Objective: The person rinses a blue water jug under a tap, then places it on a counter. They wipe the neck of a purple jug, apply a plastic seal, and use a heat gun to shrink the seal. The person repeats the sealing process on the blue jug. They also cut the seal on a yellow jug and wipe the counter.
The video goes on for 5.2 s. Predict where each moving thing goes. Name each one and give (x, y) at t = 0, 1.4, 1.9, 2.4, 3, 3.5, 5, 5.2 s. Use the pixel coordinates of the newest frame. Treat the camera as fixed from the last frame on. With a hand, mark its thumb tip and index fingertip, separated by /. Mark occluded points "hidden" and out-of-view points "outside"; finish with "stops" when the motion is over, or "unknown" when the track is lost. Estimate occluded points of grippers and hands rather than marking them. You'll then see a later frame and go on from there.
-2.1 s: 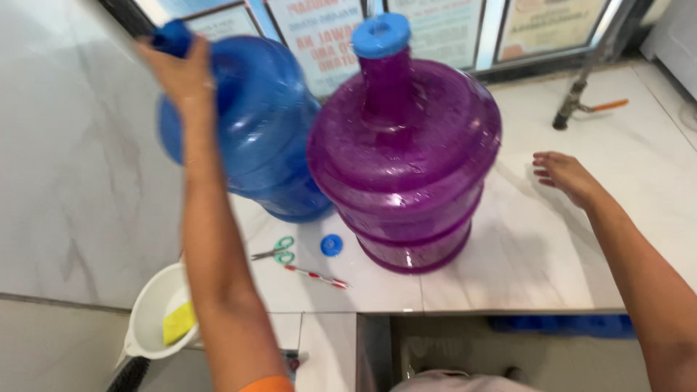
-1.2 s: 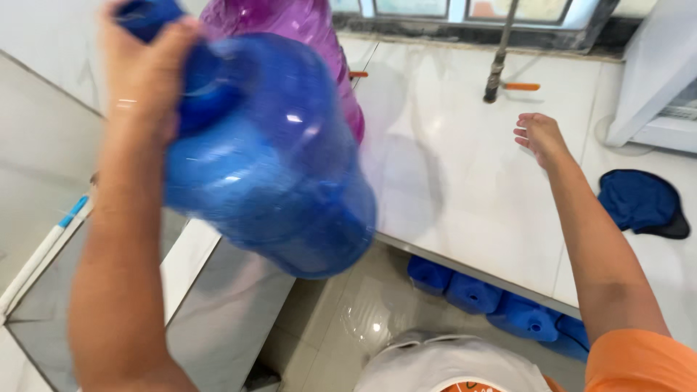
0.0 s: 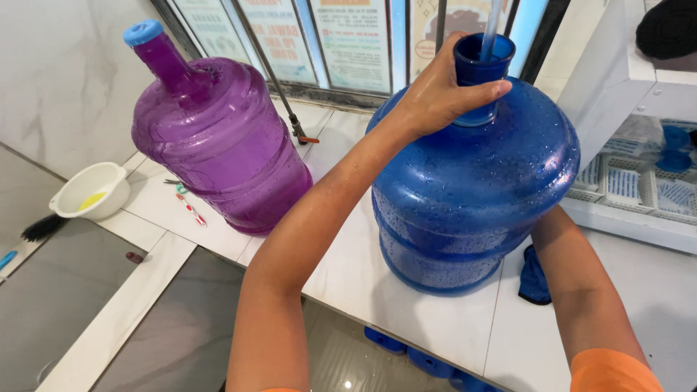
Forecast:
blue round water jug: (466, 180) (435, 183) stops
blue bottle cap: hidden (224, 196) (342, 246) (349, 236) stops
printed plastic shrink seal: hidden hidden hidden hidden hidden hidden (580, 233) (594, 224)
left hand: (505, 92)/(486, 42) (243, 199)/(243, 196) (349, 252)/(353, 241) (420, 310)/(412, 309) (521, 290)/(512, 283) (541, 271)/(535, 262) (558, 237)/(576, 213) (569, 236)/(582, 208)
right hand: (499, 129)/(495, 140) (354, 269)/(348, 266) (430, 287)/(422, 284) (666, 209)/(670, 202) (662, 150)/(670, 158) (667, 146)/(680, 147) (673, 128)/(689, 118) (670, 128)/(684, 118)

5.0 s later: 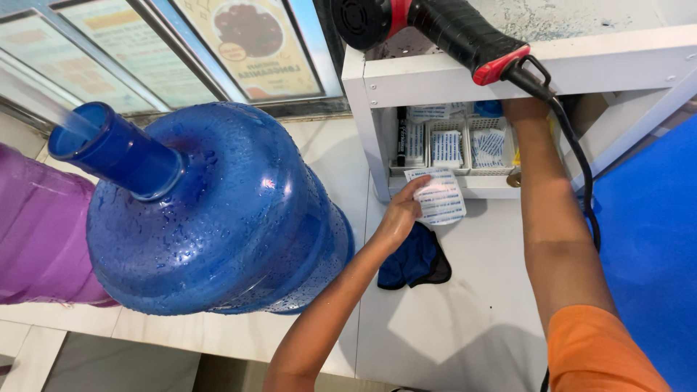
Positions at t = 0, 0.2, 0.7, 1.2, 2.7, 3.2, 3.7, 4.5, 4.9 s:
printed plastic shrink seal: (438, 196) (439, 189) (434, 190) (420, 189) (246, 284) outside outside outside outside
red and black heat gun: (425, 22) (425, 22) (425, 22) (425, 22) hidden hidden (232, 150) (97, 207) (39, 209)
left hand: (420, 206)/(431, 178) (420, 208)/(427, 176) (419, 200)/(418, 199) (408, 200)/(412, 199) (236, 292)/(224, 276) outside outside outside outside
right hand: (493, 69)/(505, 55) (491, 69)/(501, 56) (494, 56)/(502, 44) (507, 54)/(515, 42) unknown

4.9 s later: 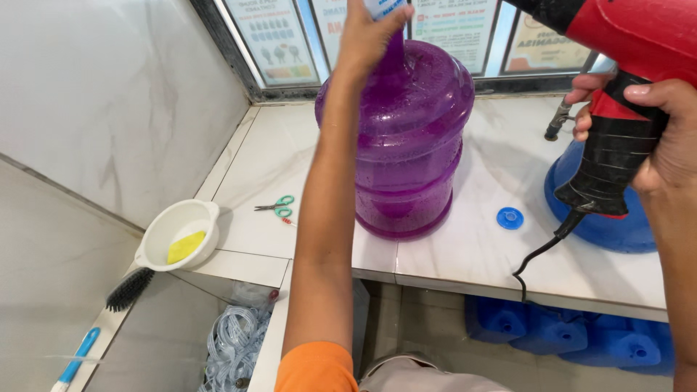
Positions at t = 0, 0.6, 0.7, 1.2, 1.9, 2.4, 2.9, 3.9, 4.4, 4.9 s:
printed plastic shrink seal: (384, 8) (380, 11) (383, 9) (382, 27) (384, 22) stops
red and black heat gun: (632, 60) (645, 51) (648, 46) (584, 35) (599, 21) (576, 44) (565, 91) (564, 85) (559, 111) (571, 89)
left hand: (412, 9)/outside (407, 16)/outside (408, 26)/(377, 3) (410, 36)/(362, 21) (394, 60)/(379, 14) (388, 59)/(364, 21) (386, 58)/(358, 30) (330, 9)/(340, 18) (345, 14)/(340, 14) (340, 3)/(333, 6)
right hand: (633, 94)/(585, 84) (642, 86)/(606, 85) (651, 76)/(610, 76) (582, 64)/(557, 63) (596, 41)/(564, 48) (574, 71)/(547, 78) (555, 118)/(532, 121) (547, 118)/(527, 107) (540, 141)/(524, 133) (548, 123)/(531, 113)

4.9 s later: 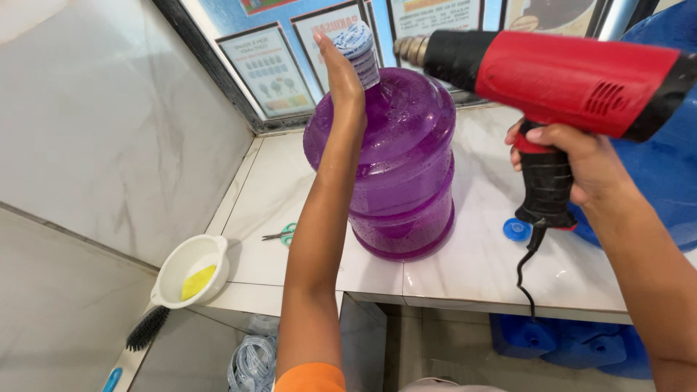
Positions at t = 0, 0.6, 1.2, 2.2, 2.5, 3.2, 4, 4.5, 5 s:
red and black heat gun: (553, 98) (544, 121) (546, 105) outside outside outside hidden hidden hidden
left hand: (319, 40)/(317, 41) (321, 34)/(321, 32) (315, 28)/(331, 13) (565, 78)/(573, 67) (512, 90)/(526, 109) (490, 117)/(503, 127) (577, 106)/(583, 105) (551, 121)/(550, 112) (472, 242)/(474, 236)
right hand: (534, 134)/(517, 125) (523, 155)/(507, 151) (527, 144)/(511, 129) outside outside outside outside outside (489, 256)/(480, 242)

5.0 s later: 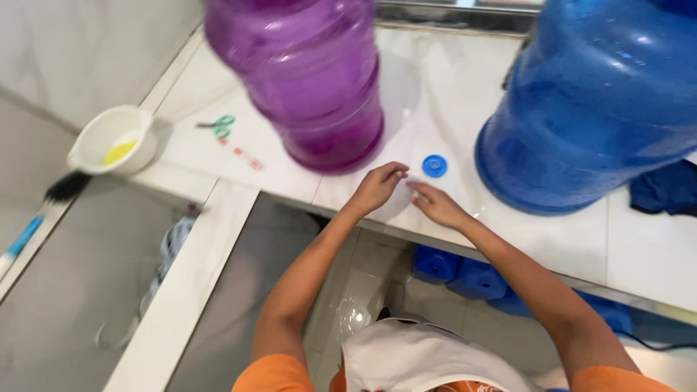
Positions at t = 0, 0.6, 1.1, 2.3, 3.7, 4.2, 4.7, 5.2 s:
yellow plastic jug: hidden outside outside outside outside (90, 292) (132, 290) (136, 264)
left hand: (400, 173)/(406, 169) (256, 298)/(256, 288) outside outside unknown
right hand: (416, 191)/(414, 177) (278, 275)/(265, 270) outside outside (136, 290)/(130, 295) (129, 211)/(123, 213) (29, 238)/(37, 243) (4, 246)/(11, 254)

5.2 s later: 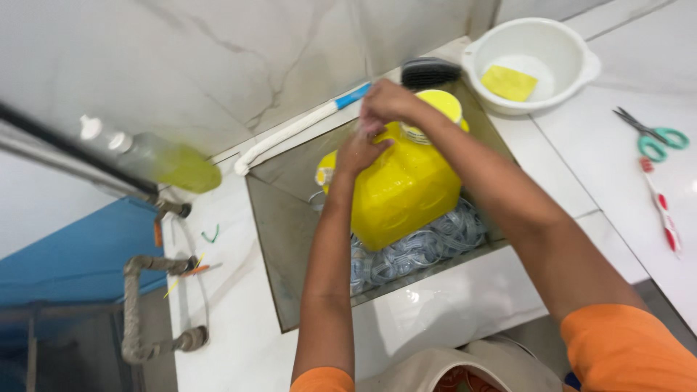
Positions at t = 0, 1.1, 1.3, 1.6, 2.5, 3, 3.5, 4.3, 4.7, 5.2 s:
yellow plastic jug: (401, 176) (442, 195) (442, 207) (444, 221) (442, 219) (443, 220) (447, 223) (530, 242) hidden hidden
green-handled scissors: (652, 136) (649, 135) (654, 142) (539, 211) (538, 217) (534, 217) (542, 232) (663, 277) hidden hidden
left hand: (395, 141)/(381, 127) (449, 198)/(428, 186) (457, 218)/(435, 207) (464, 236)/(442, 228) (466, 237)/(447, 227) (465, 238)/(445, 227) (464, 236)/(444, 224) (653, 347)/(659, 336) outside outside
right hand: (360, 99)/(357, 110) (645, 152)/(658, 150) (644, 159)/(638, 161) (530, 199)/(525, 224) (543, 191)/(521, 220) (532, 196)/(512, 225) (532, 213)/(526, 229) (665, 345)/(670, 341) outside outside

